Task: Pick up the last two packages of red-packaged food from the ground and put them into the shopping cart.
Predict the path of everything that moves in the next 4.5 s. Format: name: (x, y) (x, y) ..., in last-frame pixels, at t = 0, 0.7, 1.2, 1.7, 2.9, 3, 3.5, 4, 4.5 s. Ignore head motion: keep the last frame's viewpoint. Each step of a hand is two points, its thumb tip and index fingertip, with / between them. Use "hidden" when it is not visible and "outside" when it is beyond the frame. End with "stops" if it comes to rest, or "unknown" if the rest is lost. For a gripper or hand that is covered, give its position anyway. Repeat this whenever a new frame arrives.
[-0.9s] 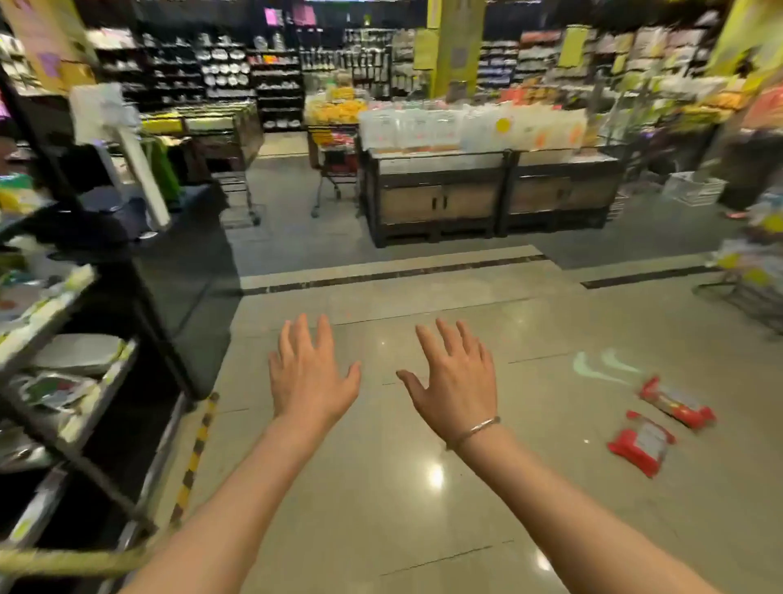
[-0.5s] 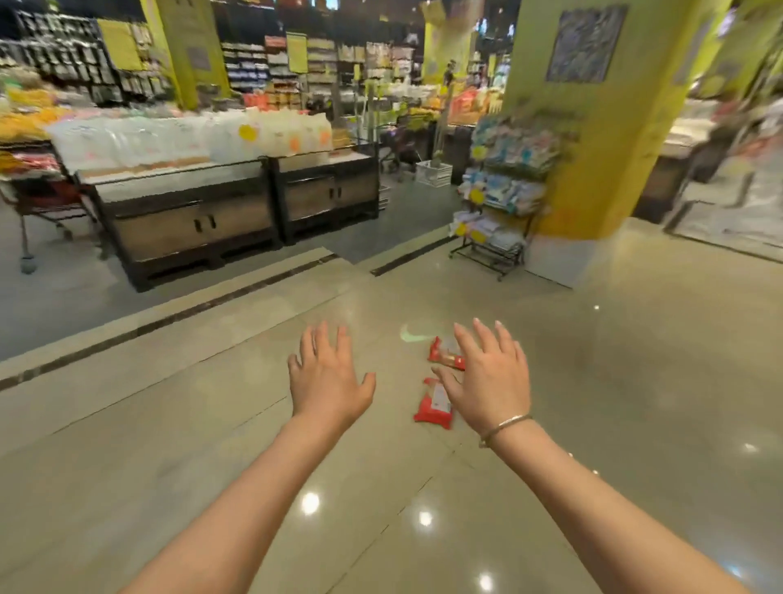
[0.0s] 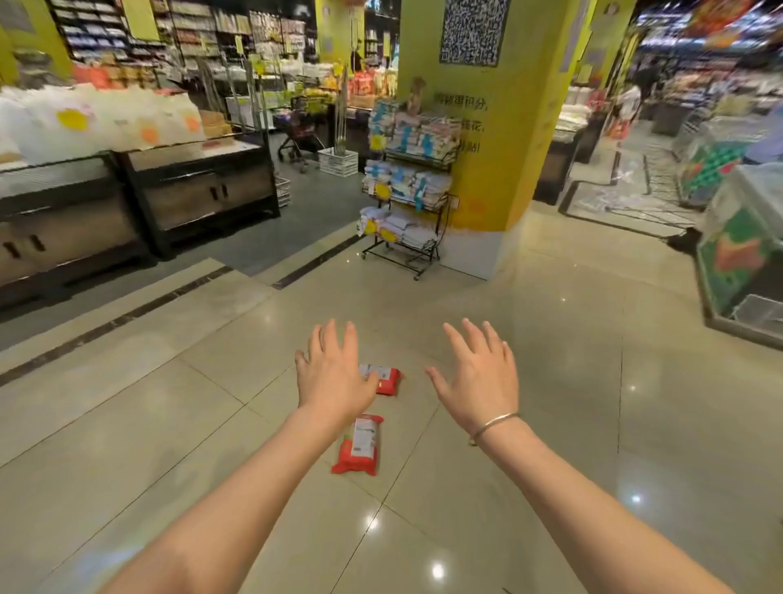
red food package with white label: (360, 445) (360, 445) (360, 445) (360, 445) (360, 424) (354, 418) (318, 340) (274, 360) outside
red food package with white label: (379, 378) (379, 378) (379, 378) (379, 378) (375, 380) (371, 376) (330, 297) (276, 279) (59, 538)
left hand: (374, 365)/(346, 318) (425, 262)/(404, 244) (367, 276)/(345, 270) (353, 347)/(333, 345) (346, 408)/(345, 423) (339, 404)/(338, 419) (296, 320)/(298, 337) (243, 320)/(261, 334) outside
right hand: (427, 365)/(447, 322) (449, 262)/(450, 243) (384, 258)/(375, 246) (364, 318)/(355, 312) (371, 380)/(373, 373) (369, 376)/(368, 368) (333, 292)/(321, 290) (278, 277)/(252, 272) (58, 534)/outside

